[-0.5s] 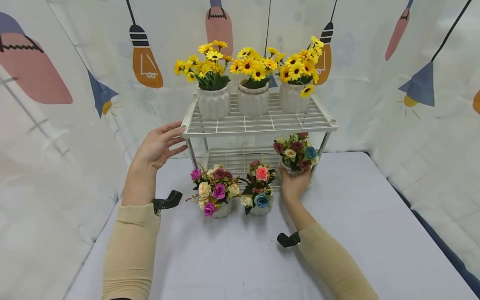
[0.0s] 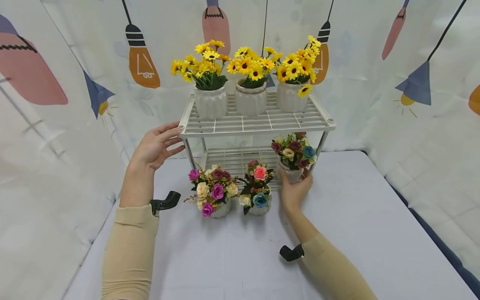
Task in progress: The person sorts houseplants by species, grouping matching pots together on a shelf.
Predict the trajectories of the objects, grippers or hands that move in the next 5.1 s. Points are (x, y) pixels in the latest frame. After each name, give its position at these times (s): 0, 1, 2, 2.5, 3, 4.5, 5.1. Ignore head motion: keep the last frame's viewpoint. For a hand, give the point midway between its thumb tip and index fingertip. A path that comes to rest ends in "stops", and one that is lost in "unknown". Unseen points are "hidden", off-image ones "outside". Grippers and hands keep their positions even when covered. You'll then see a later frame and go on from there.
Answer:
white pot with coral, blue and cream flowers: (257, 190) (257, 190) (257, 189) (261, 185) (261, 173) (257, 159) (257, 161)
right hand: (288, 169) (262, 198) (255, 196) (257, 194) (255, 182) (251, 167) (241, 186)

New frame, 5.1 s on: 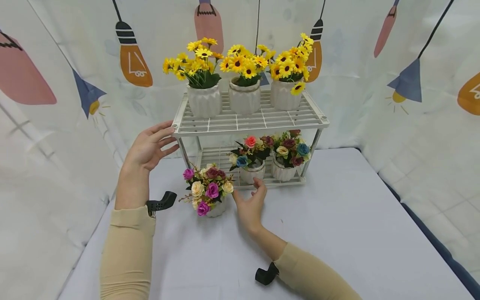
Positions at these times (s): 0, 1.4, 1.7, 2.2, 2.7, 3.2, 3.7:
white pot with magenta and cream flowers: (209, 191) (209, 191) (210, 191) (213, 191) (222, 184) (220, 171) (216, 163)
right hand: (236, 185) (207, 198) (206, 199) (209, 199) (215, 192) (214, 178) (207, 170)

